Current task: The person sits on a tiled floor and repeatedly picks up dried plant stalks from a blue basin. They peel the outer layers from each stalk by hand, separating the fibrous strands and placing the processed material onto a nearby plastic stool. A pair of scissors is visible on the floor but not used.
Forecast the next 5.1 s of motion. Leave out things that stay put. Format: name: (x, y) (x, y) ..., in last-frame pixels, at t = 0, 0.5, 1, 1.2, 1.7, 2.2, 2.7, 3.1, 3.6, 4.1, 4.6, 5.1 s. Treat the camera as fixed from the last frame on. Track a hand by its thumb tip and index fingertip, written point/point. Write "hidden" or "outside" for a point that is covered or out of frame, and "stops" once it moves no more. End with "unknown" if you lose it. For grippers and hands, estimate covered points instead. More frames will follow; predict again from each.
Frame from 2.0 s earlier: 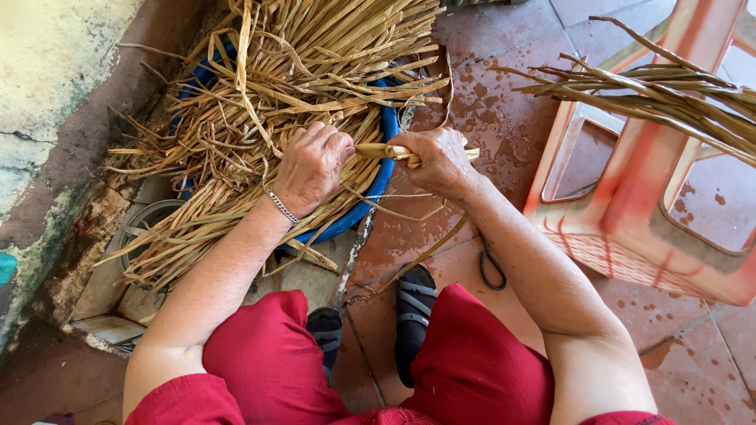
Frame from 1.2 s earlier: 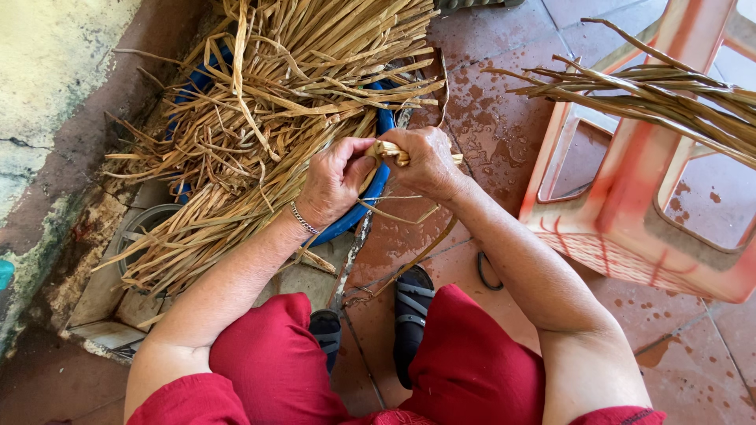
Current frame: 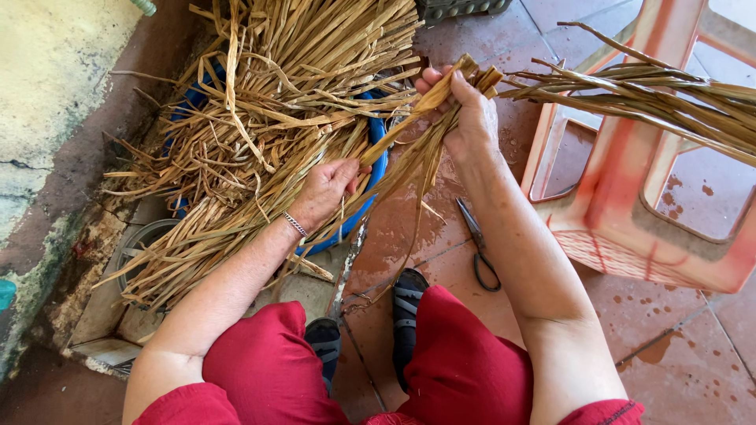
bundle of dried stalks: (431, 142) (413, 160) (462, 117) (467, 115) (545, 126) (544, 141) (480, 167) (434, 170) (401, 181) (408, 167) (453, 134) (496, 132)
flat golden dried stalk: (378, 148) (383, 166) (403, 168) (410, 172) (478, 176) (503, 182) hidden hidden hidden hidden hidden hidden
flat tan dried stalk: hidden hidden hidden hidden hidden hidden (338, 173) (371, 155) (367, 188) (379, 173) (426, 157) (459, 162)
left hand: (359, 170)/(367, 168) (390, 156)/(395, 174) (387, 192)/(387, 212) (388, 199)/(388, 219) (352, 259)/(344, 274) (327, 224)/(330, 208) (332, 182)/(334, 173) (354, 181)/(363, 162) (378, 158)/(384, 160) (386, 155)/(394, 172) (403, 185)/(405, 204) (380, 224)/(377, 245)
right hand: (450, 71)/(439, 68) (419, 92)/(408, 95) (516, 39)/(507, 41) (539, 35)/(532, 39) (659, 63)/(646, 60) (668, 62)/(664, 98) (469, 98)/(474, 93) (435, 110)/(422, 112) (383, 132)/(374, 130) (410, 95)/(403, 100) (488, 66)/(483, 68) (592, 61)/(587, 58)

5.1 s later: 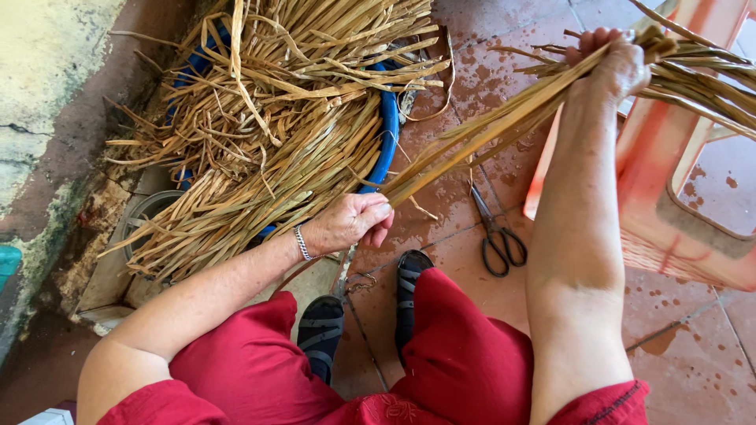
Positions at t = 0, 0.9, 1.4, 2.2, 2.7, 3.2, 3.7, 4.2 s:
bundle of dried stalks: (514, 112) (537, 123) (463, 170) (452, 173) (453, 158) (449, 151) (432, 172) (440, 175)
long dried stalk: hidden hidden (363, 131) (339, 120) (356, 137) (338, 133) (337, 140) (346, 134)
left hand: (387, 207)/(383, 228) (330, 204)/(340, 185) (352, 154)/(352, 142) (313, 113)/(323, 108) (338, 150)/(340, 147) (319, 135)/(326, 122) (330, 146)/(334, 111) (320, 132)/(326, 122)
right hand: (623, 37)/(618, 33) (623, 28)/(609, 43) (476, 87)/(468, 93) (400, 148)/(394, 138) (408, 131)/(404, 126) (411, 119)/(407, 97) (385, 151)/(377, 143) (390, 149)/(392, 143)

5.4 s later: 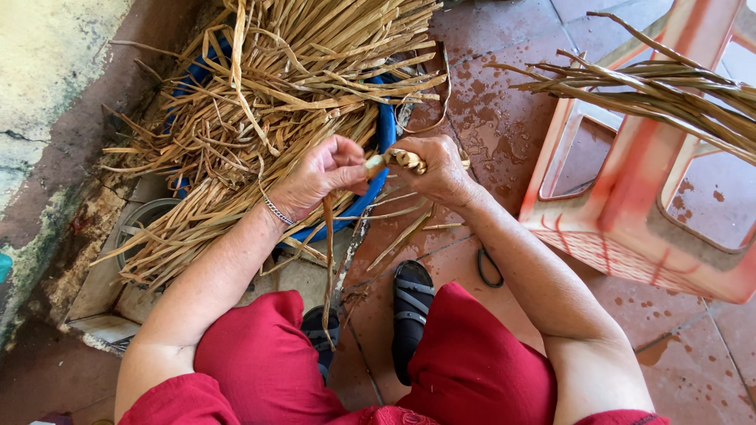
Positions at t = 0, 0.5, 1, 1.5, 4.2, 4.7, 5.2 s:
bundle of dried stalks: (431, 171) (426, 177) (446, 173) (438, 144) hidden (470, 89) (332, 116)
long dried stalk: (360, 171) (351, 188) (329, 148) (377, 159) hidden hidden hidden
left hand: (360, 168)/(363, 159) (378, 175)/(380, 157) (341, 134)/(341, 130) (368, 173)/(373, 156) (336, 226)/(314, 156) (398, 178)/(396, 161) (260, 167)/(253, 157)
right hand: (391, 168)/(389, 155) (388, 171)/(387, 159) (440, 98)/(435, 103) (452, 74)/(442, 71) unknown

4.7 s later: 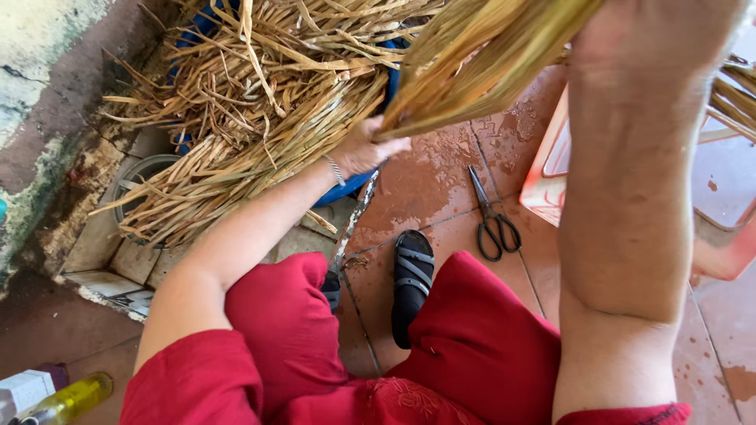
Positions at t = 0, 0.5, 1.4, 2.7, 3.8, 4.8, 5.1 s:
bundle of dried stalks: (484, 59) (350, 89) (347, 226) (456, 52) (649, 85) stops
left hand: (405, 147)/(404, 131) (261, 129)/(254, 118) (324, 192)/(323, 181) (354, 127)/(350, 116) (615, 93)/(681, 44) (332, 163)/(332, 157) (342, 176)/(333, 169)

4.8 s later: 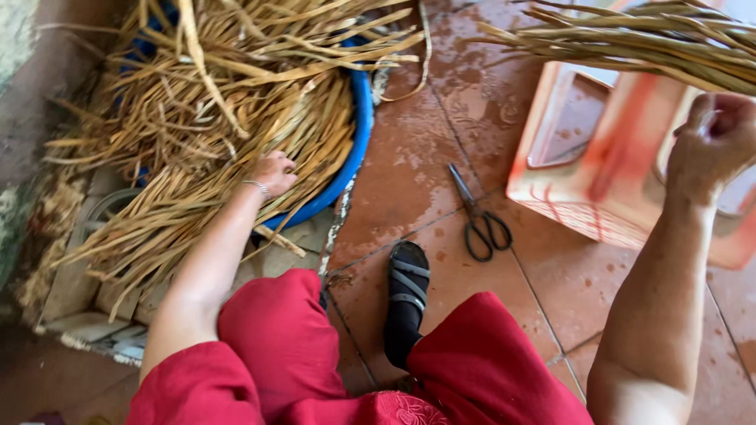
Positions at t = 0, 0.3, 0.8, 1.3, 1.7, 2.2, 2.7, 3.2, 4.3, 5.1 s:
thick golden dried stalk: hidden (316, 159) (312, 162) (327, 147) (343, 139) (369, 74) (343, 110) (331, 118) (325, 124) (349, 151)
left hand: (294, 178)/(293, 170) (307, 190)/(297, 183) (296, 174)/(291, 178) (303, 175)/(300, 175) (325, 169)/(315, 137) (343, 75)/(338, 65) (304, 105)/(304, 104) (314, 121)/(308, 115) (324, 133)/(315, 121) (356, 162)/(357, 141)
right hand: (701, 106)/(704, 108) (480, 119)/(482, 120) (387, 172)/(389, 167) (364, 146)/(372, 130) (390, 109)/(387, 103) (426, 112)/(424, 80) (401, 126)/(397, 119) (375, 146)/(367, 131) (360, 148)/(361, 138) (366, 147)/(368, 154)

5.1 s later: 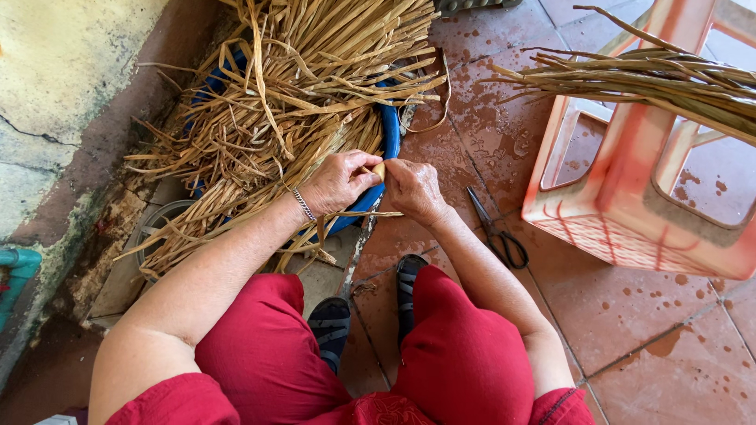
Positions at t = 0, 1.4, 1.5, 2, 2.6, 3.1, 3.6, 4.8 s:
thick golden dried stalk: (373, 172) (403, 198) (397, 223) (391, 278) (393, 217) (430, 117) (473, 94) (410, 108)
thin pale dried stalk: (357, 214) (357, 214) (357, 214) (396, 211) (393, 161) (406, 93) (452, 102) (395, 101)
left hand: (379, 180)/(380, 164) (351, 231)/(345, 230) (359, 243)/(358, 239) (362, 251)/(372, 232) (409, 168)/(409, 172) (402, 118)/(405, 138) (398, 164)/(391, 189) (409, 139)/(392, 116)
right hand: (388, 169)/(389, 175) (459, 170)/(451, 170) (456, 181)/(448, 182) (446, 222)/(441, 223) (420, 148)/(403, 148) (459, 20)/(443, 42) outside (418, 66)/(400, 77)

